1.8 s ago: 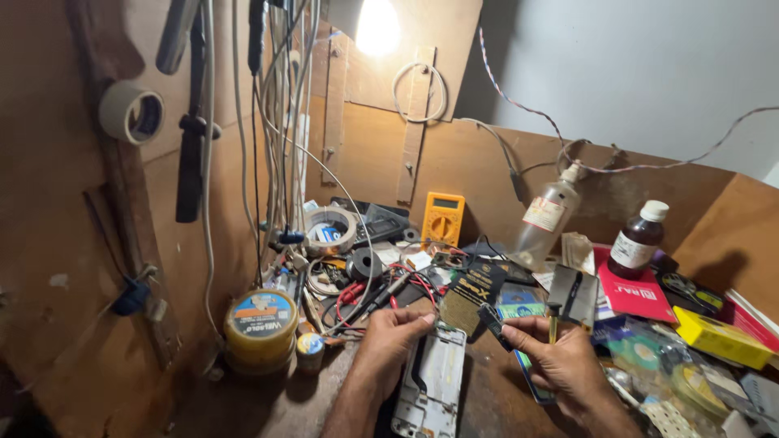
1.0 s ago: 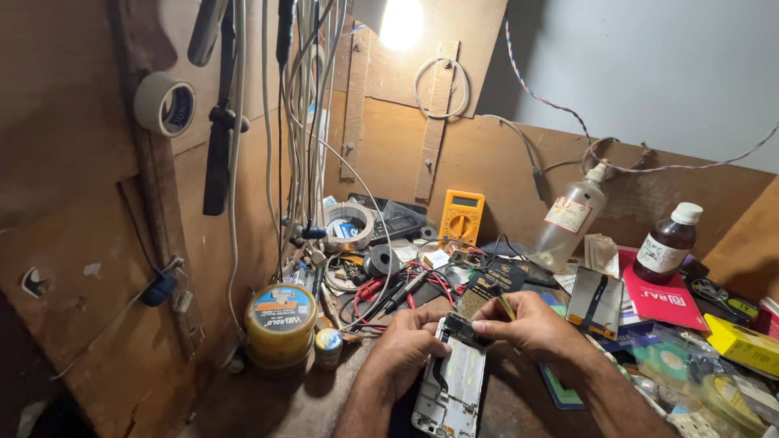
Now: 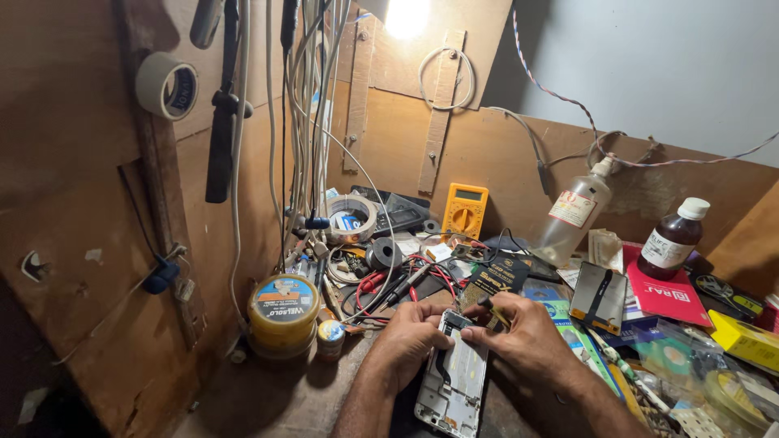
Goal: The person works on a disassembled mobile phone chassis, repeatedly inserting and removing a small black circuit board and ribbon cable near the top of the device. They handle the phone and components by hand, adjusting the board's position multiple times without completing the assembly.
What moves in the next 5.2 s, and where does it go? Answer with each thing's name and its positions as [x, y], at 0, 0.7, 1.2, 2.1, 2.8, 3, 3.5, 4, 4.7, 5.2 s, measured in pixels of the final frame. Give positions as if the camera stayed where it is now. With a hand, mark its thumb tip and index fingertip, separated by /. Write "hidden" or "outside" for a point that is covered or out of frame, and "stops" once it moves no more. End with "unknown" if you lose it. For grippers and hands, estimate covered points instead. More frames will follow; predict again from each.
white phone chassis: [453, 377] [455, 377] [451, 379] [457, 381] [464, 379] [462, 379] [484, 349] [463, 291] [458, 307] [454, 312]
small black circuit board: [459, 324] [458, 324] [462, 323] [461, 321] [473, 320] [470, 319] [503, 303] [508, 304] [481, 328] hidden
yellow-green screwdriver: [498, 315] [496, 309] [504, 308] [507, 313] [525, 312] [520, 314] [560, 313] [515, 380] [514, 325] hidden
left hand: [449, 345]/[463, 318] [449, 345]/[463, 319] [447, 307]/[454, 304] [451, 310]/[455, 313] [454, 306]/[455, 319] [454, 305]/[454, 314] [453, 282]/[470, 301] [493, 313]/[493, 299] [455, 307]/[467, 295] [455, 304]/[461, 303]
right hand: [467, 337]/[471, 317] [469, 336]/[474, 321] [473, 317]/[468, 314] [467, 322]/[470, 325] [493, 305]/[495, 315] [486, 315]/[492, 326] [522, 303]/[520, 312] [517, 308]/[516, 317] [515, 335]/[515, 327] [471, 357]/[474, 320]

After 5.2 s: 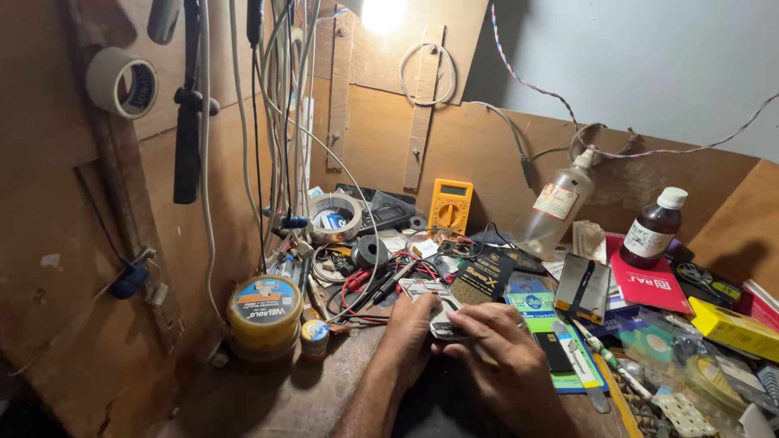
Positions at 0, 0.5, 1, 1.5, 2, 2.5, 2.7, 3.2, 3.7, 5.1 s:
white phone chassis: [436, 307] [430, 306] [433, 306] [449, 297] [450, 303] [448, 289] [441, 279] [466, 318] [460, 382] [467, 371]
small black circuit board: hidden hidden hidden hidden [466, 325] [481, 314] [482, 309] [516, 313] [473, 320] [462, 309]
left hand: [437, 298]/[444, 297] [429, 291]/[439, 297] [429, 293]/[440, 304] [455, 306]/[464, 305] [458, 314]/[453, 314] [448, 306]/[451, 300] [454, 300]/[451, 296] [387, 258]/[445, 279] [464, 313]/[461, 324] [459, 321]/[460, 312]
right hand: [452, 351]/[453, 313] [452, 343]/[442, 323] [450, 339]/[445, 326] [480, 336]/[471, 315] [487, 333]/[483, 318] [497, 318]/[509, 285] [497, 306]/[491, 303] [517, 299]/[505, 294] [479, 318]/[470, 300] [485, 307]/[473, 314]

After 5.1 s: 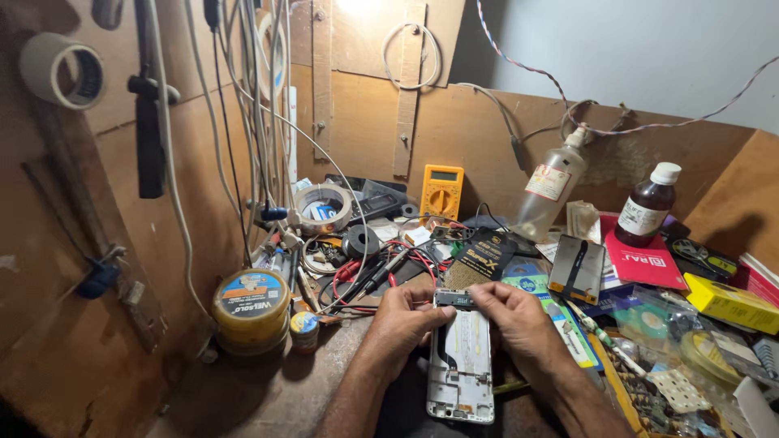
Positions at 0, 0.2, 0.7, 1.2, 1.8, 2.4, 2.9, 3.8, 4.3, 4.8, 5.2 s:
small black circuit board: [455, 298] [457, 301] [454, 304] [460, 309] [454, 305] [454, 304] [479, 290] [502, 286] [499, 284] [488, 281] [478, 285]
right hand: [478, 295]/[467, 302] [481, 295]/[472, 286] [469, 313]/[465, 298] [465, 315]/[461, 300] [461, 312]/[456, 303] [467, 316]/[461, 299] [489, 295]/[474, 292] [520, 286]/[508, 286] [516, 289]/[503, 291] [506, 297]/[498, 286] [499, 297]/[491, 285]

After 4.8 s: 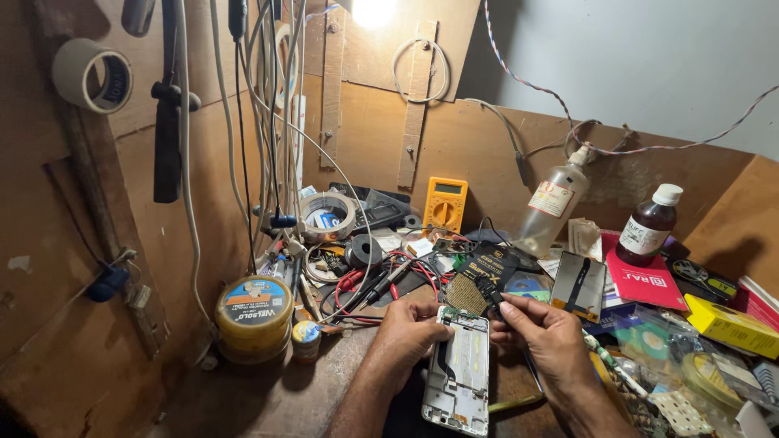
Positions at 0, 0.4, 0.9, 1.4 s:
small black circuit board: [489, 293] [479, 297] [498, 305] [504, 308]
right hand: [507, 310]/[499, 299] [501, 310]/[492, 297] [511, 304]/[511, 298] [526, 296]/[520, 290]

